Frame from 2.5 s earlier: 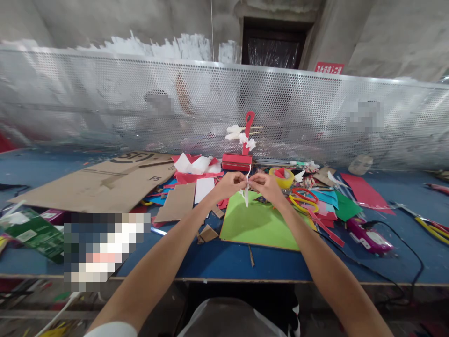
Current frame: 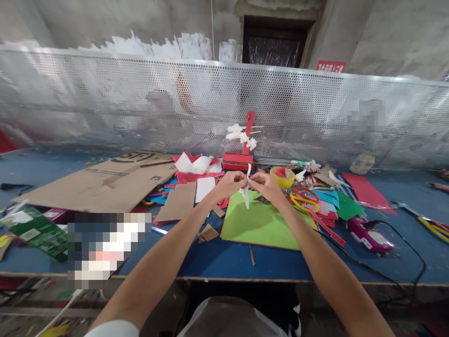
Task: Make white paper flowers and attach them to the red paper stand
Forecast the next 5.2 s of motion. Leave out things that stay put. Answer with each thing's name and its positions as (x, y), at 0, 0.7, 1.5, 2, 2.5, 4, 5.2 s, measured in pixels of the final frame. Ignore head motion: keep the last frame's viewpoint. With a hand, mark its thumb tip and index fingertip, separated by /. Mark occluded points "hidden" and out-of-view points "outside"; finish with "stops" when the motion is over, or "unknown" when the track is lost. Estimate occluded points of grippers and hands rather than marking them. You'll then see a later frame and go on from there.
white paper strip: (246, 186) (250, 182) (245, 175) (230, 169) (232, 176) (242, 186) (252, 187)
white paper strip: hidden hidden (252, 177) (273, 167) (285, 176) (284, 194) hidden
left hand: (247, 182)/(247, 184) (251, 182)/(247, 183) (242, 178)/(239, 178) (230, 171)/(229, 172) (233, 170)/(232, 172) (247, 190)/(247, 182) (248, 193)/(246, 191)
right hand: (248, 181)/(250, 182) (249, 183)/(252, 181) (254, 179)/(256, 179) (279, 164)/(281, 165) (281, 174)/(280, 174) (248, 188)/(247, 189) (249, 187)/(248, 187)

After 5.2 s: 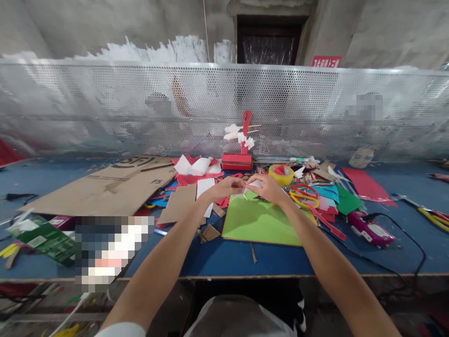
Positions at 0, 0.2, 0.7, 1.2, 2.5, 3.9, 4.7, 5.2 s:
left hand: (247, 192)/(245, 191) (249, 192)/(247, 190) (250, 188)/(248, 184) (252, 192)/(248, 183) (250, 182)/(250, 180) (245, 178)/(243, 172) (243, 182)/(244, 184) (246, 184)/(245, 187)
right hand: (248, 186)/(247, 186) (251, 182)/(250, 181) (251, 180)/(251, 180) (251, 179)/(251, 181) (253, 179)/(253, 171) (246, 185)/(247, 182) stops

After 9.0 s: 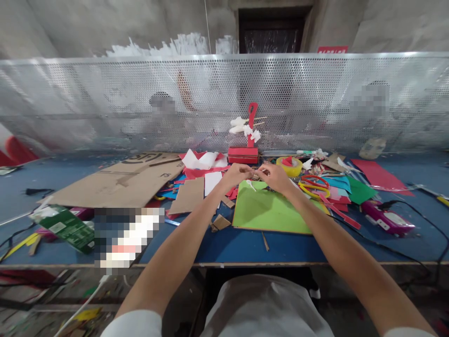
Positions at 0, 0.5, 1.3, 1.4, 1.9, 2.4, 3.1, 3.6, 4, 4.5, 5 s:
white paper strip: (255, 172) (254, 172) (253, 171) (253, 172) (253, 172) (249, 183) stops
left hand: (255, 173)/(255, 175) (255, 172)/(254, 174) (251, 172)/(251, 173) (250, 171)/(249, 173) (252, 174)/(251, 176) (245, 183)/(245, 183) (248, 175)/(245, 177) stops
right hand: (256, 171)/(257, 175) (257, 171)/(256, 172) (257, 171)/(258, 171) (258, 171)/(258, 171) (256, 172)/(261, 181) (280, 169)/(282, 169) (287, 175)/(285, 170) (286, 176)/(288, 173) (289, 177)/(281, 174) (284, 177)/(279, 176) (277, 169)/(276, 169)

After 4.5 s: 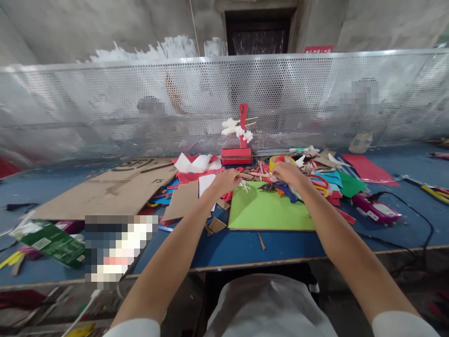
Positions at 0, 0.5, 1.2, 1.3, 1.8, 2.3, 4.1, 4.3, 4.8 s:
small white paper scrap: (274, 177) (270, 169) (256, 167) (254, 167) (249, 169) (249, 176) (243, 183) stops
small white paper scrap: (300, 161) (300, 161) (300, 161) (300, 161) (300, 161) (300, 161) (300, 161) (300, 162) (283, 171)
left hand: (241, 178)/(238, 180) (240, 179)/(240, 179) (257, 177)/(255, 166) (256, 173)/(254, 167) (246, 170)/(251, 169) (249, 173)/(251, 174) (239, 176)/(243, 176) stops
right hand: (278, 176)/(273, 175) (270, 168)/(270, 168) (257, 166)/(258, 166) (255, 168)/(256, 168) (249, 171)/(250, 172) (251, 173)/(251, 172) (293, 165)/(297, 169) (292, 168)/(297, 166) (286, 175)/(288, 174)

